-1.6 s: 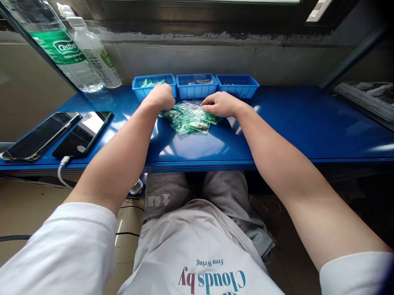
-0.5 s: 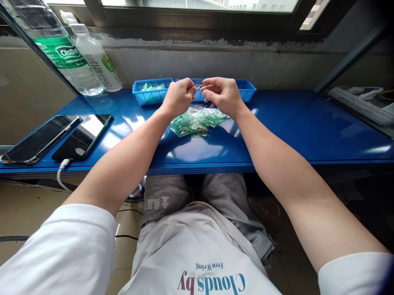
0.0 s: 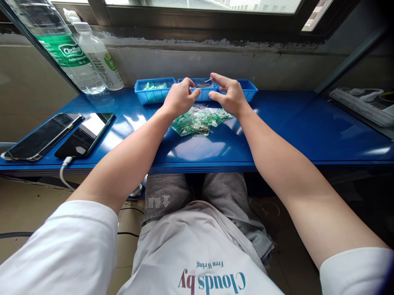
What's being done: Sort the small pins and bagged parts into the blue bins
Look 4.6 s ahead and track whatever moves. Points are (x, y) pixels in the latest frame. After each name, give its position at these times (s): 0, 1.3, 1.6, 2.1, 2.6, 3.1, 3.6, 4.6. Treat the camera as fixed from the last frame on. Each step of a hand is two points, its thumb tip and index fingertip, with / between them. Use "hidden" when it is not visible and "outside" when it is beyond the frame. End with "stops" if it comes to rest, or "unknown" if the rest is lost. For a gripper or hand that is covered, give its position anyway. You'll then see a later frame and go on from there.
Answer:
small clear bag of metal pins: hidden (204, 109) (206, 109) (214, 99) (203, 93) (203, 86) (206, 74) (210, 84)
left hand: (198, 92)/(197, 89) (198, 113)/(197, 110) (198, 113)/(197, 110) (211, 102)/(210, 100) (209, 98)/(201, 93) (204, 88)/(202, 93) (198, 84)/(197, 85) (202, 109)/(201, 107)
right hand: (207, 94)/(207, 75) (209, 113)/(205, 111) (206, 112)/(204, 107) (215, 96)/(209, 85) (200, 87)/(205, 88) (205, 89)/(207, 88) (204, 84)/(203, 76) (203, 98)/(208, 83)

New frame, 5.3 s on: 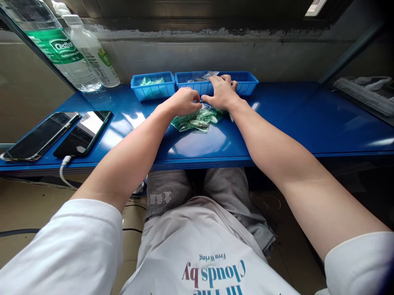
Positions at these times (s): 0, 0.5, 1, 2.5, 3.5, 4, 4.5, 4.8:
small green bag of parts: hidden hidden (202, 114) (199, 84) (151, 82) (153, 81) stops
left hand: (201, 106)/(201, 104) (205, 108)/(201, 108) (207, 113)/(203, 112) (200, 83)/(196, 85) (164, 75)/(161, 80) (169, 66)/(164, 68) (199, 96)/(199, 95) (203, 91)/(199, 99)
right hand: (199, 98)/(204, 79) (200, 98)/(203, 79) (202, 105)/(200, 104) (201, 85)/(204, 85) (192, 114)/(193, 109) (192, 120)/(191, 109) (195, 114)/(197, 112) (197, 99)/(200, 105)

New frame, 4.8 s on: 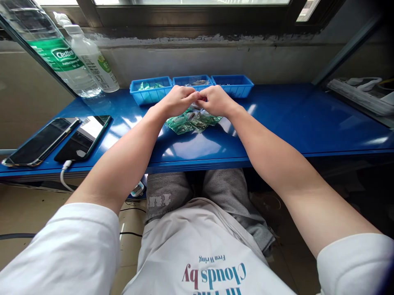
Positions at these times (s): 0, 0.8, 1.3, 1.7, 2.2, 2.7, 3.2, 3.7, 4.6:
small clear bag of metal pins: (196, 107) (198, 84) (198, 79) (193, 77) (194, 75) (203, 77) (199, 81) stops
left hand: (199, 96)/(196, 103) (199, 93)/(197, 95) (195, 84)/(194, 90) (194, 84)/(191, 89) (191, 82)/(190, 82) (194, 102)/(196, 95) (193, 105)/(197, 100) (193, 111)/(197, 111) (195, 114)/(198, 112)
right hand: (193, 103)/(197, 108) (187, 85)/(200, 93) (191, 87)/(200, 82) (189, 87)/(195, 78) (196, 82)/(192, 77) (194, 98)/(200, 81) (194, 99)/(201, 80) (195, 107)/(194, 103) (197, 114)/(197, 112)

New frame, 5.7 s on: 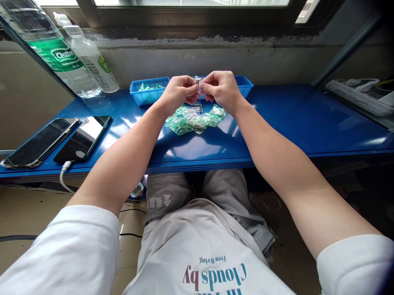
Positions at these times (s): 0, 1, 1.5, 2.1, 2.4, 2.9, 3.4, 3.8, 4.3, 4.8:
small clear bag of metal pins: (199, 85) (207, 70) (201, 83) stops
small green bag of parts: hidden (199, 124) (199, 124) (199, 124) (199, 124) (199, 122) (199, 117) (201, 94) (198, 91) (197, 87)
left hand: (203, 86)/(197, 88) (195, 82)/(193, 80) (199, 94)/(199, 90) (199, 103)/(199, 102) (192, 106)/(196, 104) (190, 107)/(196, 106) (192, 104)/(193, 107) (202, 92)/(200, 96) (203, 97)/(198, 95) (204, 92)/(199, 93)
right hand: (192, 85)/(203, 88) (199, 89)/(204, 68) (196, 101)/(203, 85) (195, 100)/(200, 85) (193, 110)/(194, 103) (195, 127)/(193, 115) (194, 115)/(195, 107) (190, 89)/(202, 86) (186, 91)/(199, 93) (188, 84)/(201, 91)

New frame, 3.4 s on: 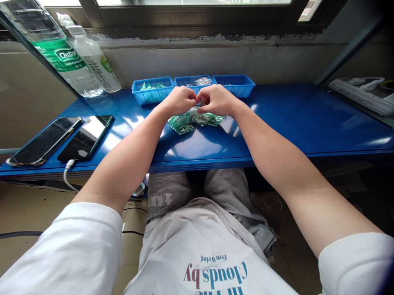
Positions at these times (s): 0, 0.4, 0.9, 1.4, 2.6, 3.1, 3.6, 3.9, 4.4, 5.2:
small green bag of parts: (201, 116) (203, 94) (199, 90) (199, 86) (196, 86) (178, 69) (151, 66) (161, 85) hidden hidden
left hand: (193, 104)/(195, 106) (204, 91)/(202, 95) (205, 96)/(200, 94) (205, 91)/(200, 92) (197, 87)/(193, 90) (180, 73)/(175, 66) (167, 74)/(160, 65) (175, 81)/(170, 87) (171, 84)/(168, 94) (181, 82)/(173, 92)
right hand: (196, 114)/(196, 106) (192, 88)/(203, 85) (188, 90)/(201, 92) (190, 83)/(203, 90) (193, 87)/(203, 89) (194, 98)/(197, 91) (194, 106)/(194, 104) (194, 107)/(194, 105) (191, 113)/(192, 107) (194, 119)/(196, 116)

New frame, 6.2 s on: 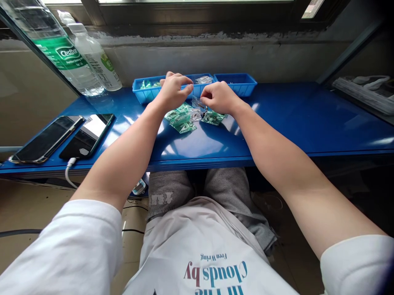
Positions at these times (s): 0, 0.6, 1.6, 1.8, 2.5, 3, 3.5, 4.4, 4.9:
small clear bag of metal pins: (199, 104) (201, 85) (198, 81) (203, 71) (203, 77) (201, 80) stops
left hand: (197, 88)/(193, 87) (208, 93)/(201, 85) (200, 81)/(196, 81) (197, 77)/(193, 75) (196, 99)/(195, 96) (196, 101)/(197, 98) (194, 103)/(197, 97) (197, 103)/(198, 101) (191, 100)/(196, 96)
right hand: (197, 101)/(198, 103) (192, 82)/(197, 85) (198, 82)/(199, 85) (201, 75)/(201, 72) (192, 96)/(200, 80) (190, 98)/(199, 83) (190, 104)/(197, 85) (192, 104)/(197, 84) (192, 119)/(196, 111)

